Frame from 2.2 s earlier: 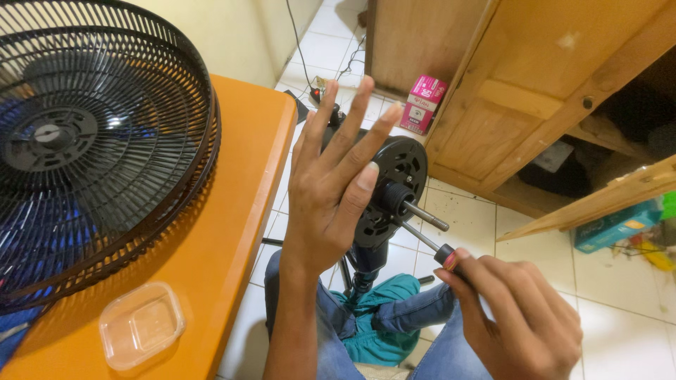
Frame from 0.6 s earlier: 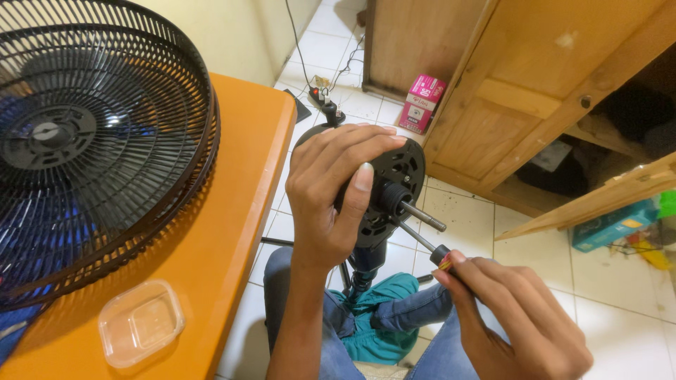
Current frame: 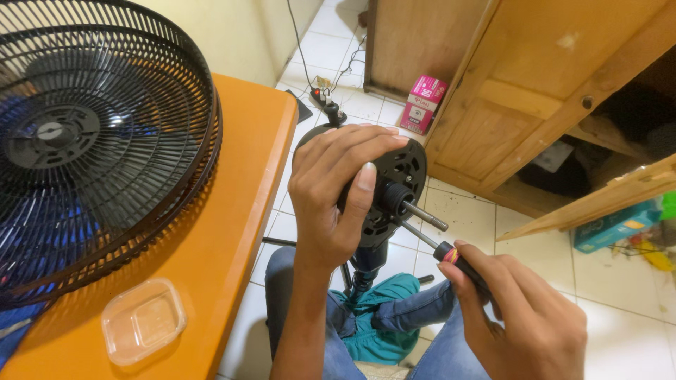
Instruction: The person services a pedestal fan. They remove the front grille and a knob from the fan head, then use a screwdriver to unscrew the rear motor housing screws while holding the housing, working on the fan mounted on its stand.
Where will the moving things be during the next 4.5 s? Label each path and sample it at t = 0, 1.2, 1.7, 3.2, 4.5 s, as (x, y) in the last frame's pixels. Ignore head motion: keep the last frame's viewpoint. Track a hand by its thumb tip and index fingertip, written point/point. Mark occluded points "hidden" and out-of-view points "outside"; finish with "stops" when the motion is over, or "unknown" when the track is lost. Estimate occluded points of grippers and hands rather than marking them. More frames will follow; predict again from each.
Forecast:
black-handled screwdriver: (448, 253) (452, 258) (453, 262) (457, 252) (486, 268)
left hand: (367, 167)/(390, 147) (370, 167)/(395, 148) (375, 174)/(400, 154) (397, 180)/(412, 151) (396, 198)/(406, 173)
right hand: (451, 265)/(461, 249) (437, 287)/(477, 245) (454, 266)/(471, 258) (462, 262)/(478, 249) (439, 255)/(462, 244)

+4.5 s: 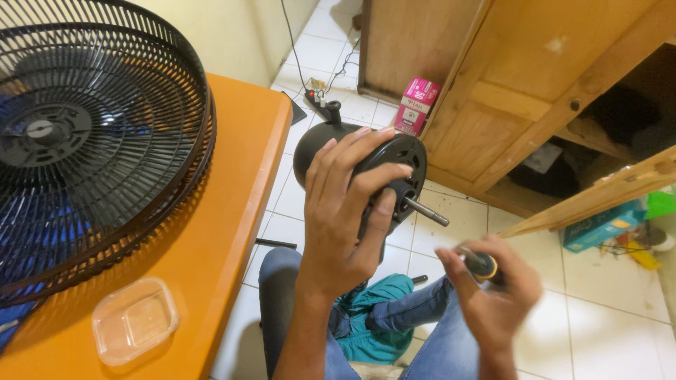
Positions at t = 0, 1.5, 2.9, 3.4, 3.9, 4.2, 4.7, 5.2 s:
black-handled screwdriver: (477, 264) (424, 253) (437, 248) (458, 250) (434, 296) (377, 285) (262, 280) (241, 292)
small metal screw: hidden hidden hidden (405, 237) (357, 278) (294, 287) (199, 297) (166, 316)
left hand: (389, 194)/(399, 170) (320, 235)/(381, 172) (365, 191)/(379, 154) (366, 198)/(362, 159) (298, 278)/(299, 264) (242, 309)/(238, 298) (159, 346)/(136, 323) (153, 354)/(128, 325)
right hand: (432, 252)/(454, 241) (396, 225)/(410, 223) (409, 218)/(414, 212) (411, 242)/(411, 230) (366, 279)/(374, 264) (315, 283)/(319, 268) (226, 290)/(226, 280) (214, 294)/(211, 282)

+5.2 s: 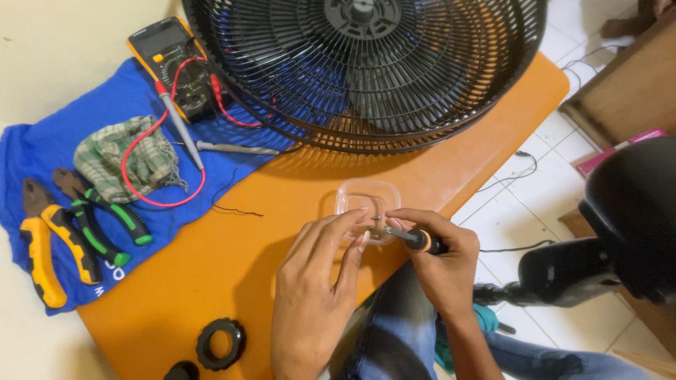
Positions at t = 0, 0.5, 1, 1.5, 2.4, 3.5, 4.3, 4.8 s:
black-handled screwdriver: (418, 240) (496, 279) (621, 379) outside outside outside outside outside
left hand: (359, 245)/(360, 210) (425, 245)/(425, 217) (593, 278)/(611, 239) outside outside outside outside outside
right hand: (397, 225)/(396, 213) (464, 241)/(470, 228) (594, 315)/(609, 307) outside outside outside outside outside

